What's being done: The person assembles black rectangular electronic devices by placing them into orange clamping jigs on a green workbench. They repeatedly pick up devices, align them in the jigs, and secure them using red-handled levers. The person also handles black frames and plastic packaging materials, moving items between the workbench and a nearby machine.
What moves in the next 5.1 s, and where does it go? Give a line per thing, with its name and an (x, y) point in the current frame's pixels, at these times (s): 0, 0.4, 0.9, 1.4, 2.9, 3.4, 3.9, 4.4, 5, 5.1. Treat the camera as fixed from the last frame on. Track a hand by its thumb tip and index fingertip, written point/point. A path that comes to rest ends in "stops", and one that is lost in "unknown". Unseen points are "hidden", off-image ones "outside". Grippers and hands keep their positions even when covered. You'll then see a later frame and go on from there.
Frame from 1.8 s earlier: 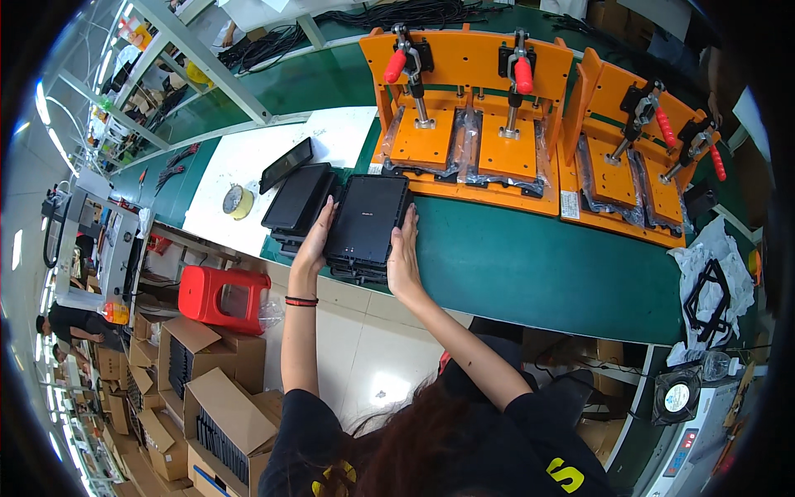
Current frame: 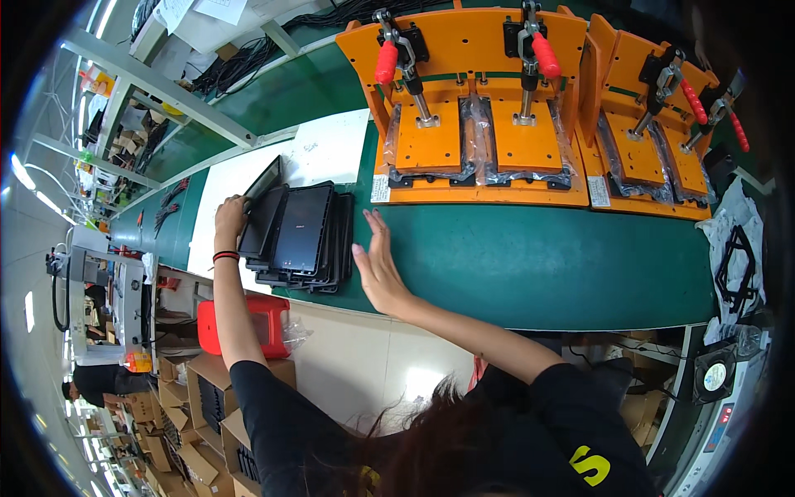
black tablet shell: (262, 185) (229, 158) (293, 217) (303, 225) hidden hidden hidden hidden hidden hidden
left hand: (245, 214)/(246, 199) (219, 200)/(216, 196) (263, 247)/(270, 247) (266, 247)/(263, 242) (517, 279)/(501, 234) (700, 306)/(705, 290) (718, 301)/(721, 281) unknown
right hand: (354, 243)/(367, 212) (374, 257)/(385, 217) (316, 261)/(327, 214) (319, 272)/(322, 231) (552, 254)/(547, 218) unknown

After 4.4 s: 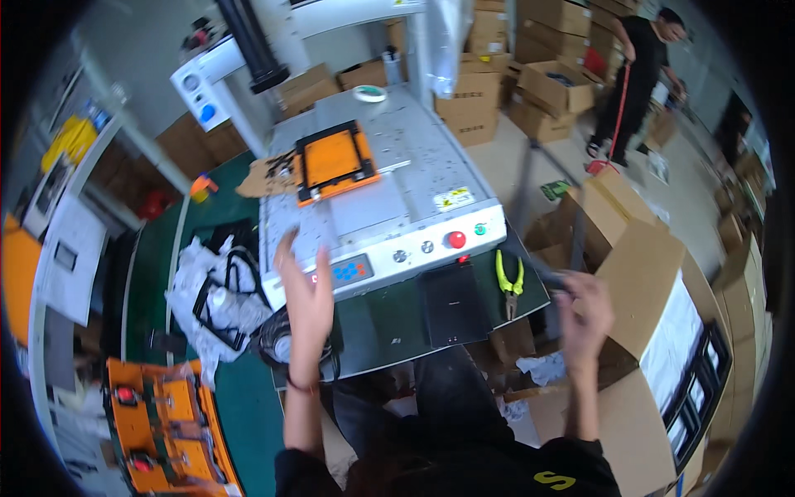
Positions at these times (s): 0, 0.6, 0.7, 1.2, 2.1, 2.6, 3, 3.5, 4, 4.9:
black plastic frame: (334, 162) (322, 172) (287, 156) (241, 434) (237, 420) (232, 435) (252, 419) (394, 368) (373, 388) (319, 374)
black plastic frame: (547, 217) (472, 199) (437, 204) (324, 188) (333, 171) (332, 186) (322, 168) stops
left hand: (322, 252)/(286, 233) (356, 158)/(283, 154) (321, 152)/(253, 153) (249, 449)/(200, 427) (242, 439)/(204, 410) (236, 455)/(200, 424) (262, 446)/(215, 407) (418, 418)/(341, 349) (318, 407)/(408, 378) (280, 405)/(334, 340)
right hand: (561, 295)/(566, 279) (436, 255)/(440, 246) (400, 235)/(402, 229) (319, 217)/(314, 214) (333, 191)/(325, 197) (328, 212)/(323, 236) (478, 260)/(481, 230) (427, 368)/(389, 275) (409, 329)/(322, 331) (450, 346)/(465, 303)

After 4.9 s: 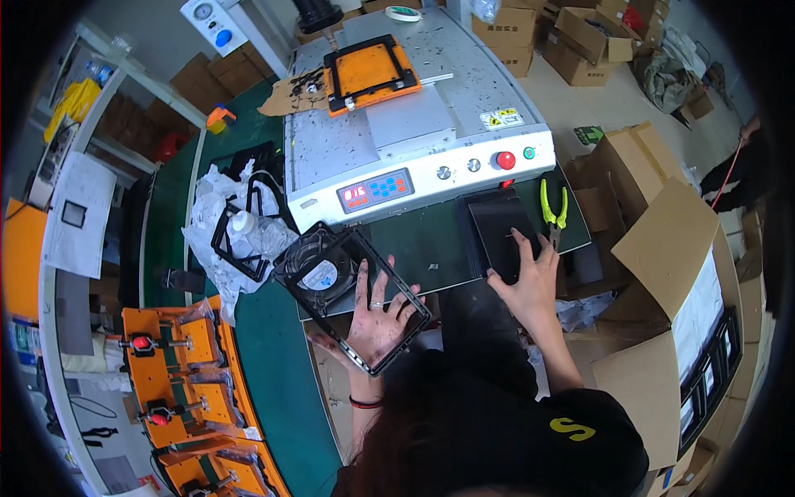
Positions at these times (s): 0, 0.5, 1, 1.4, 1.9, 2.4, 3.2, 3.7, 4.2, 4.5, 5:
black plastic frame: (354, 298) (377, 287) (382, 288) (383, 286) (398, 291) (408, 283) (364, 307) (312, 325) (267, 366) (262, 356) (292, 349)
black back panel with logo: (502, 232) (387, 282) (384, 285) (385, 285) (396, 292) (410, 284) (365, 306) (312, 327) (265, 368) (259, 359) (292, 349)
left hand: (310, 333)/(372, 260) (334, 326)/(378, 279) (331, 334)/(381, 247) (333, 328)/(384, 247) (337, 319)/(387, 262) (379, 292)/(377, 268) (326, 312)/(330, 288) (285, 346)/(286, 324) (257, 383)/(247, 371) (237, 384)/(235, 375) (146, 305)/(128, 299)
right hand: (493, 276)/(513, 231) (409, 343)/(398, 280) (406, 345)/(395, 284) (406, 343)/(396, 283) (410, 327)/(425, 250) (447, 272)/(438, 248) (393, 291)/(390, 279) (343, 321)/(337, 292) (319, 373)/(290, 346) (305, 375)/(284, 369) (323, 362)/(311, 358)

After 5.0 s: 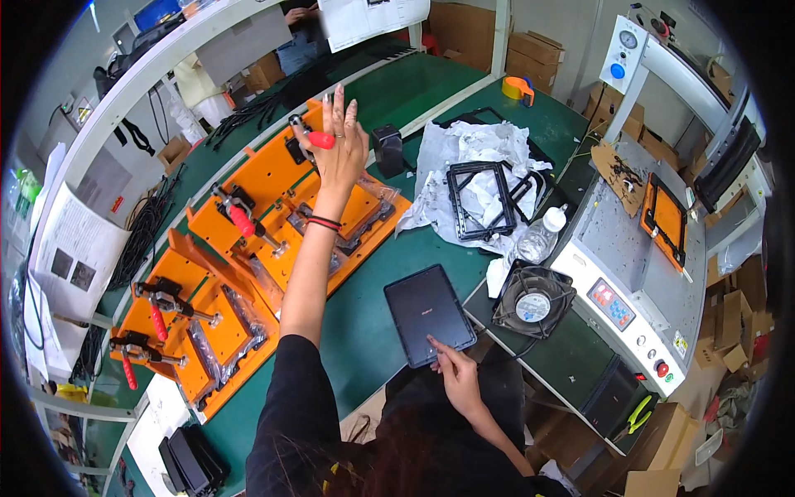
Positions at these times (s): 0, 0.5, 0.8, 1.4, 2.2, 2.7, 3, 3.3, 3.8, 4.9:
black plastic frame: (429, 316) (407, 302) (389, 260) (367, 222) (357, 221) (347, 221) (365, 216) (359, 220) (396, 294) hidden
black back panel with logo: (429, 316) (407, 302) (389, 260) (369, 224) (358, 223) (347, 222) (364, 217) (360, 222) (396, 294) hidden
red-handled toggle clamp lever: (319, 139) (275, 80) (269, 89) (285, 100) stops
clear plastic film: (369, 220) (369, 220) (369, 220) (335, 234) (330, 231) (314, 224) (332, 223) (324, 226) (349, 227) (385, 299)
left hand: (356, 128)/(353, 103) (316, 57)/(288, 54) (298, 58)/(278, 51) (315, 215)/(303, 215) (313, 208)/(319, 212) (297, 202)/(312, 199) (313, 193)/(329, 192) (294, 196)/(310, 207) (300, 200)/(330, 198) (340, 301)/(364, 286)
right hand: (440, 352)/(432, 338) (423, 335)/(412, 324) (406, 291)/(394, 284) (368, 234)/(359, 240) (360, 223)/(373, 217) (351, 222)/(360, 214) (362, 225)/(368, 222) (383, 237)/(376, 226) (441, 326)/(433, 313) (445, 322)/(437, 311)

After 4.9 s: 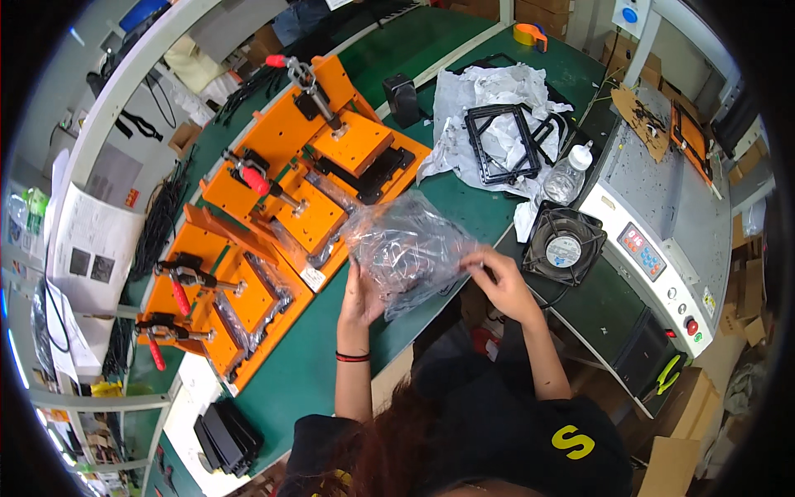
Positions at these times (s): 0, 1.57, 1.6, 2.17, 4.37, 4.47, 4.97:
clear plastic film: (407, 248) (376, 174) stops
left hand: (361, 254)/(385, 237) (364, 174)/(321, 160) (362, 175)/(323, 159) (300, 104)/(275, 103) unknown
right hand: (471, 269)/(462, 257) (391, 140)/(391, 134) (388, 139)/(390, 135) (420, 125)/(413, 122) unknown

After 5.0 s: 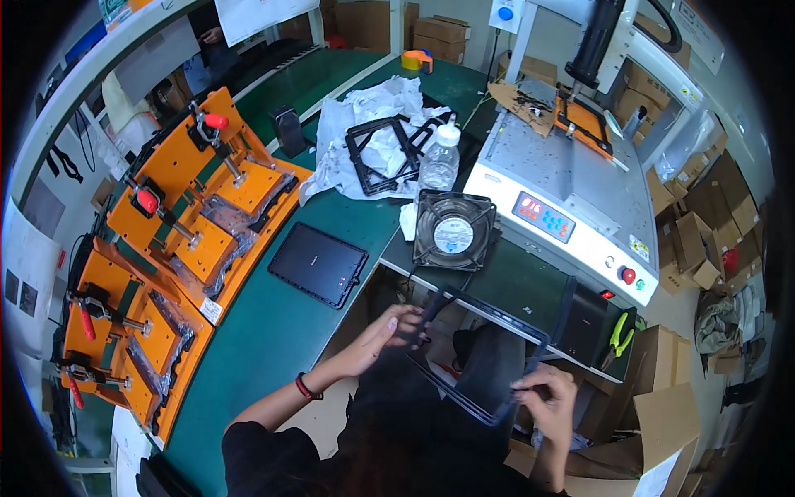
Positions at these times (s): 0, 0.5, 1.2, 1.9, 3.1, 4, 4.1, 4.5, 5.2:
black plastic frame: (584, 124) (584, 124) (584, 124) (584, 124) (569, 131) (413, 237) (413, 238) (475, 249) (546, 324)
black plastic frame: (476, 355) (405, 368) (412, 367) (460, 350) (633, 351) (606, 159) (602, 158) (612, 163) (612, 163)
left hand: (391, 316)/(415, 310) (369, 317)/(394, 317) (371, 323)/(385, 326) (367, 313)/(395, 310) (588, 149)/(552, 91) (330, 281)/(446, 228) (328, 283)/(443, 229) (392, 285)/(505, 248) (521, 389)/(526, 288)
right hand: (509, 394)/(514, 385) (409, 424)/(403, 411) (424, 409)/(414, 397) (486, 390)/(480, 378) (602, 400)/(600, 394) (588, 179)/(588, 179) (586, 172)/(586, 175) (624, 273)/(644, 269) (607, 360)/(611, 297)

